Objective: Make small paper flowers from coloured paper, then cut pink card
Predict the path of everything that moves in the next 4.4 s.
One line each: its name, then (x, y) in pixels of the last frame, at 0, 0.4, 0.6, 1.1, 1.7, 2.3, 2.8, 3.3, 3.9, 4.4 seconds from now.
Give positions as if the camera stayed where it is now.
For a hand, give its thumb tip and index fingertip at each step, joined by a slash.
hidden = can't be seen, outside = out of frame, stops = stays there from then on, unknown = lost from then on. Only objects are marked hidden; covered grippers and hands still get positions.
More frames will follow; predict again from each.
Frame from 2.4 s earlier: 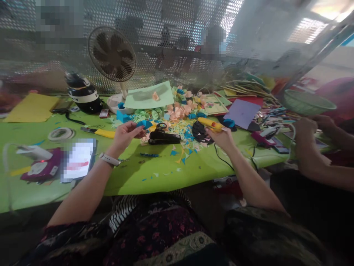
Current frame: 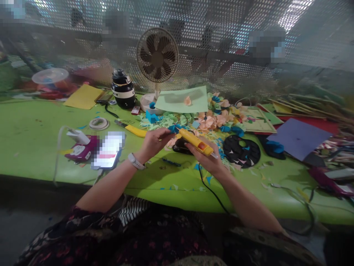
yellow glue gun: (196, 143) (196, 143) (196, 143) (196, 143) (235, 134) (235, 153) stops
left hand: (174, 136)/(172, 139) (175, 136)/(171, 139) (175, 136)/(171, 140) (176, 135)/(170, 138) (172, 129)/(165, 130) (173, 130)/(166, 131) (174, 134)/(168, 133) (171, 132)/(167, 132) (165, 144)/(164, 143) (165, 143)/(164, 142)
right hand: (186, 144)/(191, 148) (186, 143)/(194, 150) (186, 144)/(195, 150) (187, 144)/(192, 150) (223, 140)/(232, 139) (238, 156)/(239, 148) (179, 132)/(181, 132) (178, 127)/(181, 127) (180, 129)/(186, 132) (179, 130)/(185, 133)

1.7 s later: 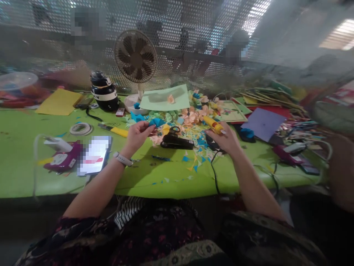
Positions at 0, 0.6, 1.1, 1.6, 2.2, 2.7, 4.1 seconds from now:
blue paper flower: (157, 122) (157, 124) (159, 125) (159, 125) (164, 124) stops
yellow glue gun: (213, 126) (217, 142) stops
small peach paper flower: hidden hidden hidden (156, 140) (156, 139) (156, 138) (158, 128)
left hand: (158, 126)/(151, 128) (158, 127)/(152, 129) (159, 130)/(154, 131) (157, 129)/(153, 130) (154, 142)/(153, 142) (153, 141)/(153, 140) (159, 130)/(155, 128)
right hand: (205, 132)/(212, 130) (219, 144)/(219, 138) (164, 128)/(166, 128) (163, 124)/(166, 123) (165, 125)/(171, 128) (164, 126)/(170, 129) (166, 129)/(167, 132)

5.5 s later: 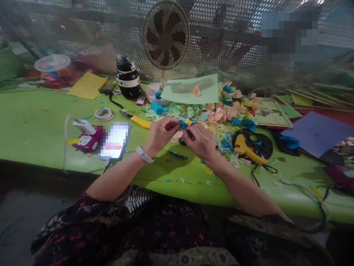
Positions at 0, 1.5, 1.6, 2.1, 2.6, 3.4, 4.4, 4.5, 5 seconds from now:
left hand: (181, 125)/(178, 126) (182, 125)/(179, 124) (178, 121)/(176, 121) (181, 125)/(181, 120) (179, 125)/(180, 122) (178, 124)/(177, 124) (173, 115)/(173, 119) (175, 119)/(175, 119) (176, 120)/(172, 119)
right hand: (185, 129)/(185, 132) (185, 130)/(185, 132) (186, 129)/(185, 131) (186, 128)/(186, 130) (185, 128)/(186, 132) (184, 129)/(184, 132) (190, 125)/(187, 125) (189, 125)/(186, 126) (192, 125)/(187, 123)

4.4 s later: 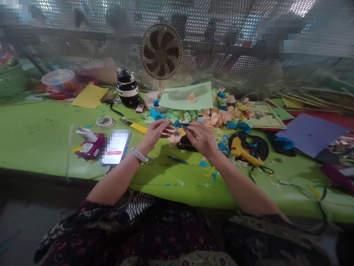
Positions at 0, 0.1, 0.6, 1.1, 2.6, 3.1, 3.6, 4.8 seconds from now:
left hand: (170, 121)/(171, 125) (173, 125)/(173, 125) (173, 126)/(169, 125) (176, 131)/(174, 133) (171, 125)/(169, 131) (150, 110)/(153, 118) (144, 107)/(148, 116) (167, 136)/(170, 131)

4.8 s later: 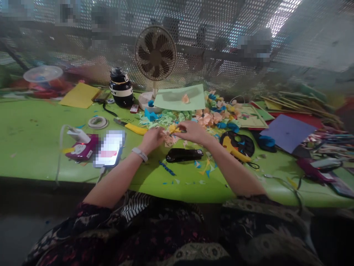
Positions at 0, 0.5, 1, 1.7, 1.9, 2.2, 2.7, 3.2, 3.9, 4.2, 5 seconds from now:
yellow paper flower: (174, 129) (200, 104) hidden hidden hidden hidden hidden hidden hidden hidden hidden
peach paper flower: hidden hidden (205, 121) (199, 119) (196, 121) (182, 126) (180, 141) stops
small pink card: hidden hidden hidden hidden hidden (166, 134) (166, 135) (156, 114) (152, 115) (153, 114) (163, 123)
left hand: (162, 136)/(165, 131) (162, 136)/(165, 133) (161, 136)/(165, 134) (162, 137)/(165, 135) (166, 135)/(167, 132) (162, 128)/(163, 127) (162, 135)/(161, 134) (157, 117)/(154, 117) (157, 117)/(151, 119) (157, 118)/(153, 121) (168, 126)/(163, 126)
right hand: (174, 135)/(176, 131) (200, 109)/(200, 98) (203, 115)/(200, 109) (203, 121)/(204, 118) (199, 123)/(200, 120) (187, 130)/(187, 127) (186, 136)/(185, 135) (170, 176)/(171, 173) (200, 137)/(198, 138) (198, 131)/(195, 130) (191, 139)/(193, 137)

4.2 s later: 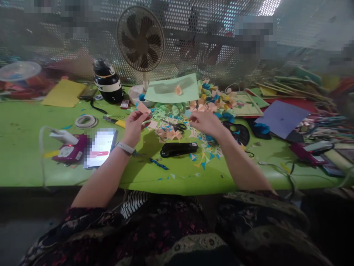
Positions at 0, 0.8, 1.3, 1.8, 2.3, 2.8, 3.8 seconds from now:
small pink card: (143, 109) (155, 118) (154, 114) (149, 110) (152, 112) stops
black-handled scissors: (178, 127) (181, 127) (183, 122) (170, 126) stops
left hand: (149, 113)/(144, 116) (160, 121)/(155, 121) (158, 119)/(152, 121) (156, 113)/(150, 117) stops
right hand: (192, 124)/(189, 123) (186, 132)/(188, 130) (178, 125)/(185, 124) (165, 131)/(172, 132) stops

